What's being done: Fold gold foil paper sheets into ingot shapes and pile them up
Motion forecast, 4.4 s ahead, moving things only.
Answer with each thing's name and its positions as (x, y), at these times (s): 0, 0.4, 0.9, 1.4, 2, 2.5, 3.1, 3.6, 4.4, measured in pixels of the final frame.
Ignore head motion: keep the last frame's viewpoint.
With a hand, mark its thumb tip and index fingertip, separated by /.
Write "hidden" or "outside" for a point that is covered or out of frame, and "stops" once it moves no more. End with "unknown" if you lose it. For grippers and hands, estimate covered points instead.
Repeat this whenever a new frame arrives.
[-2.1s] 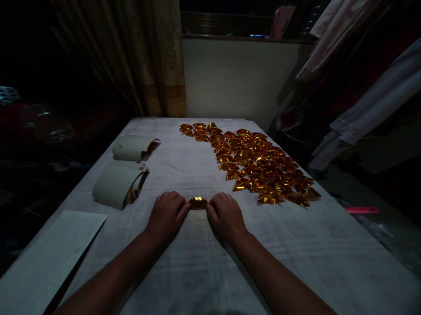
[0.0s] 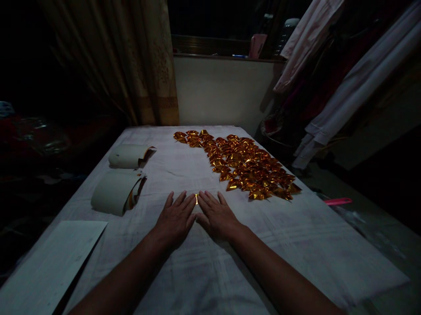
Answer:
left hand: (195, 214)/(197, 200) (189, 210)/(192, 204) (192, 204)/(195, 203) (188, 200)/(188, 202) (185, 197)/(183, 204) (185, 196)/(184, 204) (187, 195)/(187, 202) (186, 195)/(183, 202) (183, 192)/(185, 191)
right hand: (197, 214)/(197, 196) (204, 210)/(204, 195) (202, 208)/(201, 195) (205, 196)/(202, 196) stops

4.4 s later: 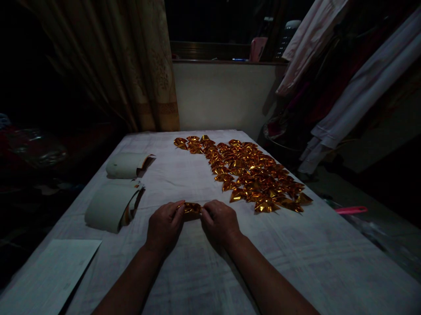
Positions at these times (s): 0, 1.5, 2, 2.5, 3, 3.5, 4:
gold foil ingot: (192, 210) (202, 154) (196, 155) stops
gold foil sheet with pale backing: hidden hidden hidden hidden hidden (115, 198) (129, 200)
left hand: (183, 206)/(185, 203) (165, 192)/(172, 200) (164, 192)/(172, 200) (161, 196)/(163, 196) (133, 206)/(122, 198) (127, 206)/(129, 202) (135, 205)/(141, 202)
right hand: (204, 209)/(203, 213) (204, 154)/(207, 150) (195, 165)/(196, 166) (200, 201)/(197, 199) stops

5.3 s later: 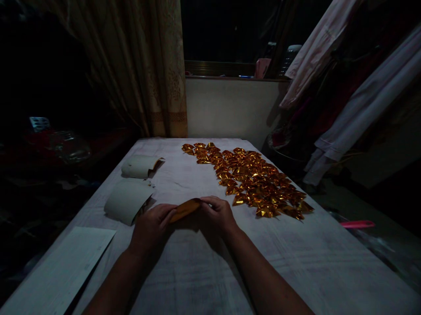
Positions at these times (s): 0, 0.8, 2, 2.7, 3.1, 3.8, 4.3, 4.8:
gold foil sheet with pale backing: (186, 209) (185, 218) (187, 223) (189, 223) (188, 222) (187, 217) stops
left hand: (175, 209)/(178, 209) (169, 214)/(178, 207) (177, 219)/(177, 220) (178, 219)/(178, 220) (177, 212)/(176, 214) stops
right hand: (201, 203)/(195, 202) (192, 231)/(192, 233) (192, 215)/(193, 209) (196, 213)/(193, 212) (194, 211)/(192, 211) (198, 208)/(196, 210) stops

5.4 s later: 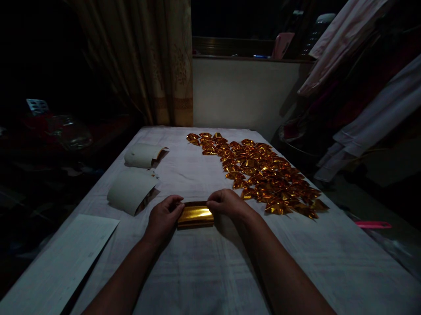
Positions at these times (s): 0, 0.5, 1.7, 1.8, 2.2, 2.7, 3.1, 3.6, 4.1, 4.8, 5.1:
left hand: (184, 204)/(182, 201) (185, 206)/(186, 203) (191, 207)/(190, 209) (193, 208)/(191, 209) (194, 208)/(190, 207) (194, 216)/(190, 210) (195, 221)/(191, 211) (196, 223)/(191, 212) (194, 223)/(191, 211) (192, 223)/(191, 210) (186, 224)/(191, 210)
right hand: (208, 205)/(207, 208) (211, 207)/(210, 208) (208, 211)/(204, 211) (208, 210)/(204, 210) (203, 207)/(204, 207) (201, 216)/(205, 211) (202, 221)/(206, 213) (200, 224)/(203, 211) (211, 227)/(207, 214) stops

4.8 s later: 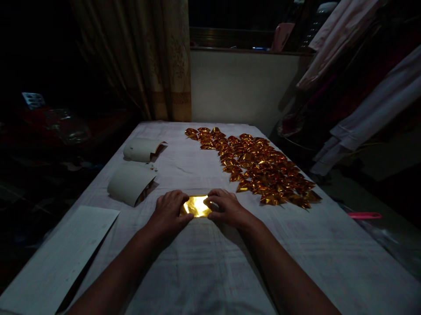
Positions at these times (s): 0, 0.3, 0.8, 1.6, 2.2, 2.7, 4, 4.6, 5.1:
gold foil sheet with pale backing: (197, 207) (196, 207) (196, 206) (196, 207) (199, 192) stops
left hand: (190, 213)/(189, 202) (185, 214)/(189, 201) (182, 214)/(188, 199) (181, 215)/(189, 203) (195, 199)/(199, 196) (196, 196)/(200, 185) (186, 198)/(190, 185) (192, 203)/(194, 190) (193, 197)/(194, 199)
right hand: (209, 216)/(204, 205) (209, 216)/(204, 205) (208, 211)/(203, 200) (206, 230)/(204, 209) (204, 195)/(203, 183) (202, 194)/(202, 182) (207, 196)/(207, 184) (209, 196)/(208, 184) (214, 196)/(211, 183)

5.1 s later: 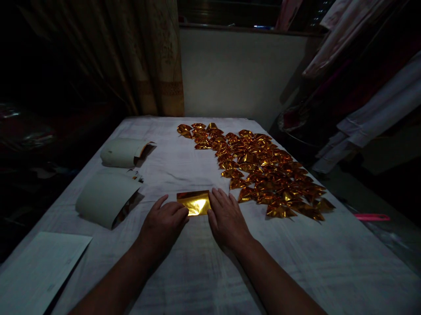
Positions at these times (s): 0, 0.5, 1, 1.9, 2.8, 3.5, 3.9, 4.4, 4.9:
left hand: (186, 214)/(188, 214) (184, 212)/(186, 214) (182, 207)/(179, 212) (181, 206)/(177, 215) (180, 207)/(178, 209) (181, 207)/(182, 208) (181, 207)/(181, 208) (198, 208)/(188, 202) (191, 207)/(184, 201)
right hand: (211, 209)/(208, 192) (207, 210)/(204, 210) (210, 206)/(209, 207) (210, 204)/(210, 210) (210, 204)/(206, 203) (200, 206)/(204, 203) (211, 206)/(206, 205) stops

